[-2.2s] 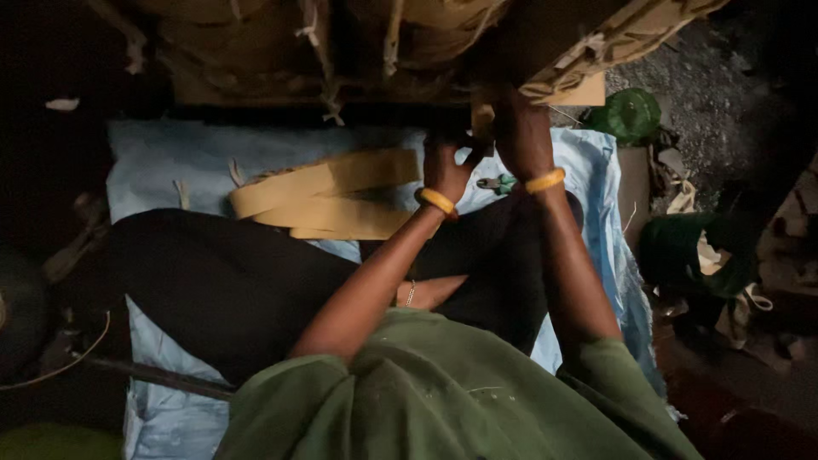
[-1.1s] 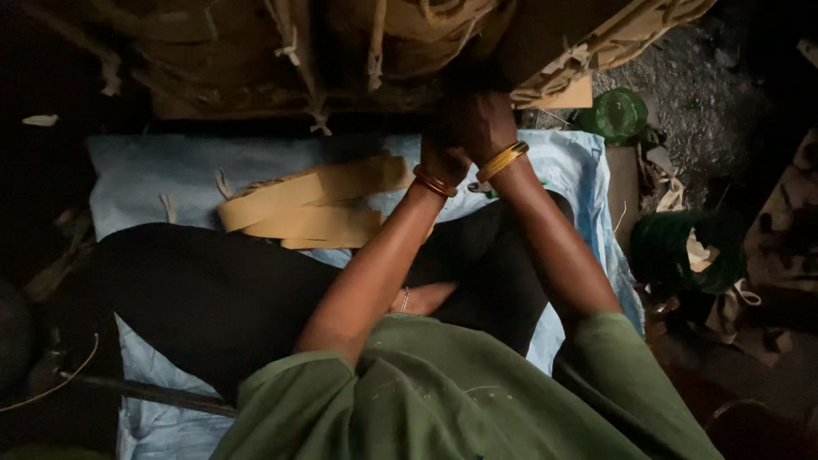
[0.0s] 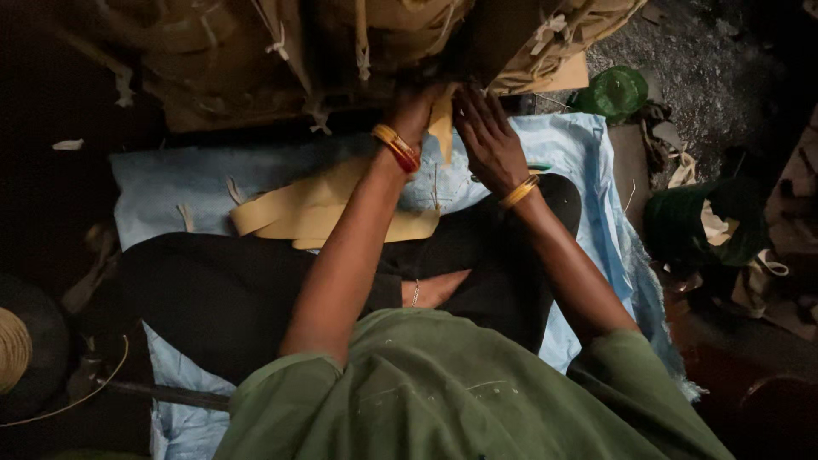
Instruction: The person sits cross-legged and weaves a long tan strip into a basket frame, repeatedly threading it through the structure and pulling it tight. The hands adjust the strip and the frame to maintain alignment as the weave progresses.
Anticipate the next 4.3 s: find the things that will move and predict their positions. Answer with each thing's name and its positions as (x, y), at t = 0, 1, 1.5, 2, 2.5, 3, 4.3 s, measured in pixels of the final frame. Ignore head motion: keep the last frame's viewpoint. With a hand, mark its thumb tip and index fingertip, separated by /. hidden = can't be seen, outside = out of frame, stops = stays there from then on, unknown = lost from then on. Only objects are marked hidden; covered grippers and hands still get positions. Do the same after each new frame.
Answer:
short tan paper strip: (442, 119) hidden hidden hidden (464, 102) (469, 120) (463, 84)
left hand: (441, 83)/(444, 71) (444, 87)/(447, 79) (466, 88)/(473, 85) (468, 84)/(455, 69) (475, 108)/(465, 117) (478, 105)/(466, 105) (488, 75)/(489, 50)
right hand: (476, 135)/(459, 106) (448, 88)/(448, 79) (446, 90)/(445, 79) (461, 95)/(460, 80) (466, 84)/(462, 80) (472, 75)/(461, 67) (464, 70)/(467, 56)

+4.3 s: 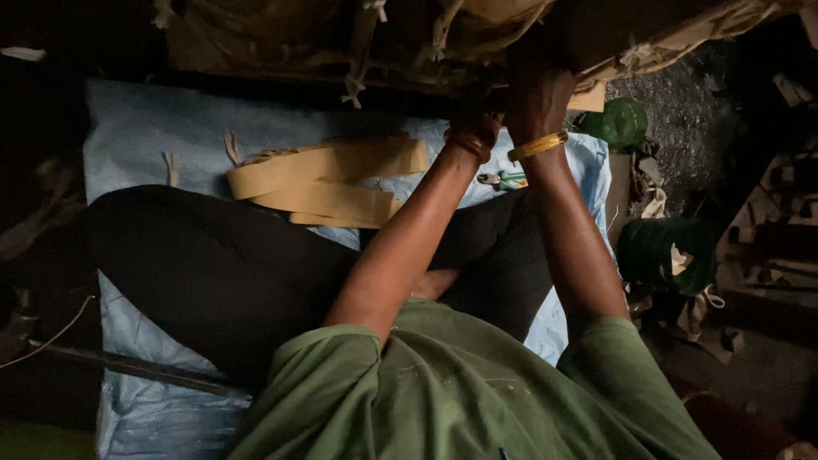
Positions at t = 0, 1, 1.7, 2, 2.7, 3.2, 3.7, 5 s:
short tan paper strip: (496, 84) hidden hidden hidden (502, 92) (479, 99) (481, 94) (512, 84)
left hand: (520, 80)/(524, 55) (504, 84)/(486, 73) (475, 94)/(468, 82) (460, 91)/(461, 75) (481, 99)/(500, 89) (472, 91)/(478, 75) (470, 80)/(470, 58) (501, 77)/(507, 62)
right hand: (505, 71)/(511, 58) (490, 83)/(488, 62) (500, 97)/(487, 81) (497, 84)/(486, 62) (502, 126)/(503, 109) (595, 134)/(648, 90) (604, 125)/(652, 77) (508, 120)/(497, 100)

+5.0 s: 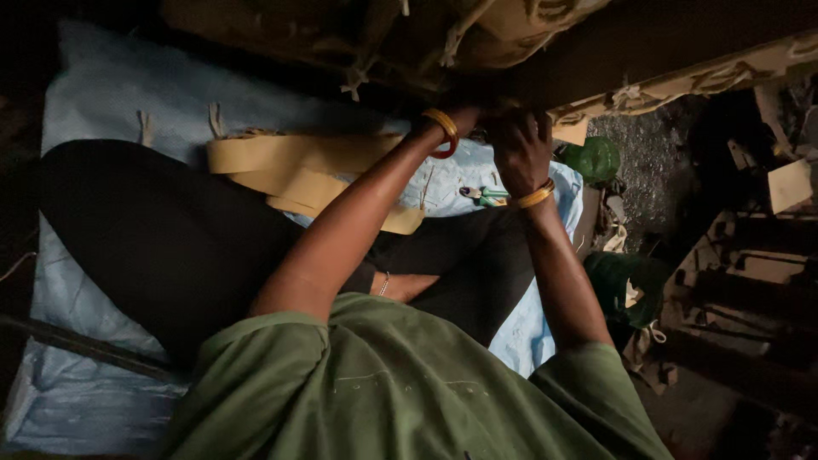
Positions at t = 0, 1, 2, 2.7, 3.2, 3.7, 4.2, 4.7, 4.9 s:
loose bundle of tan paper tape: (300, 170) (300, 170) (300, 170) (300, 170) (300, 170) (300, 170) (324, 170) (342, 188) (372, 190)
left hand: (496, 97)/(503, 84) (497, 82)/(500, 70) (494, 116)/(501, 104) (498, 111)/(500, 93) (508, 121)/(506, 108) (505, 130)/(516, 112) (323, 134)/(322, 119) (313, 189)/(326, 145) (365, 199)/(372, 176)
right hand: (498, 138)/(491, 117) (535, 90)/(532, 85) (510, 147)/(524, 133) (510, 111)/(536, 111) (514, 154)/(527, 147) (384, 209)/(387, 199) (309, 173)/(319, 138) (369, 184)/(373, 172) (500, 209)/(503, 209)

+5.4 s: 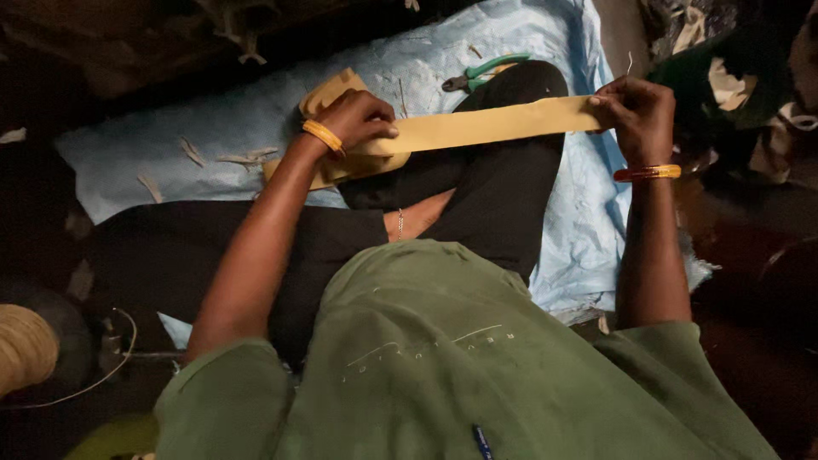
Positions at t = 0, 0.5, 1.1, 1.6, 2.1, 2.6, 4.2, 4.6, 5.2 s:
folded tan paper strip: (498, 124) (494, 124) (509, 119) (518, 127) (510, 128) (506, 133) (400, 133) (409, 122) (383, 93)
loose bundle of tan paper tape: (343, 130) (349, 132) (319, 148) (282, 154) stops
left hand: (391, 134)/(388, 126) (386, 122)/(380, 123) (343, 142)/(318, 103) (451, 129)/(460, 102) (424, 99)/(432, 91) (418, 117)/(427, 113) (341, 178)/(351, 178) (317, 141)/(369, 148) (369, 60)/(370, 39)
right hand: (594, 97)/(599, 97) (593, 114)/(589, 112) (588, 124)/(585, 122) (602, 131)/(599, 129) (598, 145)/(598, 142) (593, 148)/(587, 147) unknown

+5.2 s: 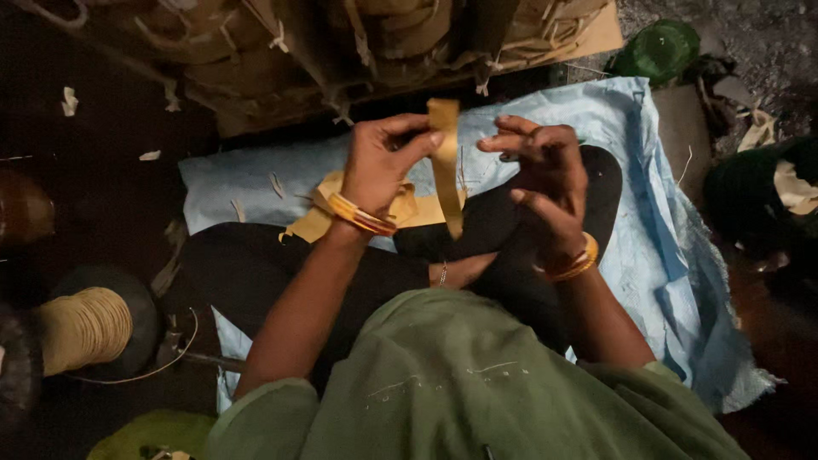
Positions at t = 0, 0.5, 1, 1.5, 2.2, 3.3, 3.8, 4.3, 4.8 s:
folded tan paper strip: (446, 164) (462, 182) (482, 183) (494, 176) (497, 182) (524, 148) (553, 118) (557, 59) (501, 77)
left hand: (439, 137)/(442, 121) (467, 134)/(472, 108) (491, 116)/(495, 89) (509, 69)/(504, 57) (504, 64)/(501, 51) (504, 65)/(511, 44) (498, 74)/(507, 54) (502, 61)/(500, 45) (513, 62)/(513, 44)
right hand: (512, 196)/(530, 139) (509, 131)/(488, 117) (514, 113)/(507, 115) (511, 74)/(504, 75) (503, 75)/(508, 56) (517, 113)/(508, 122) (553, 57)/(538, 75) (525, 85)/(521, 62) (535, 84)/(535, 61)

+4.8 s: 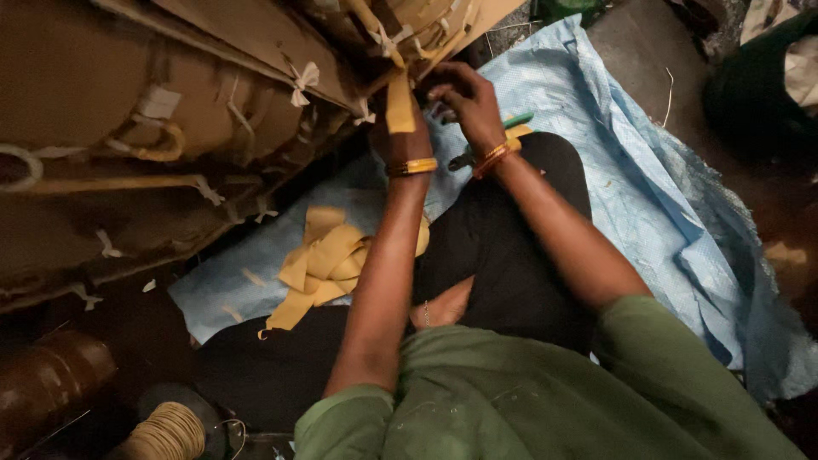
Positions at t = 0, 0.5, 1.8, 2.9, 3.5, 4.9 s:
folded tan paper strip: (401, 100) (381, 107) (441, 118) (470, 96) (424, 89) (440, 106)
left hand: (406, 79)/(398, 59) (399, 75)/(395, 61) (397, 89)/(394, 64) (412, 83)/(399, 65) (409, 79)/(404, 78) (409, 81)/(403, 77)
right hand: (441, 90)/(430, 65) (403, 98)/(409, 71) (454, 141)/(455, 153) (417, 88)/(415, 83) (412, 94)/(417, 71) (426, 133)/(440, 105)

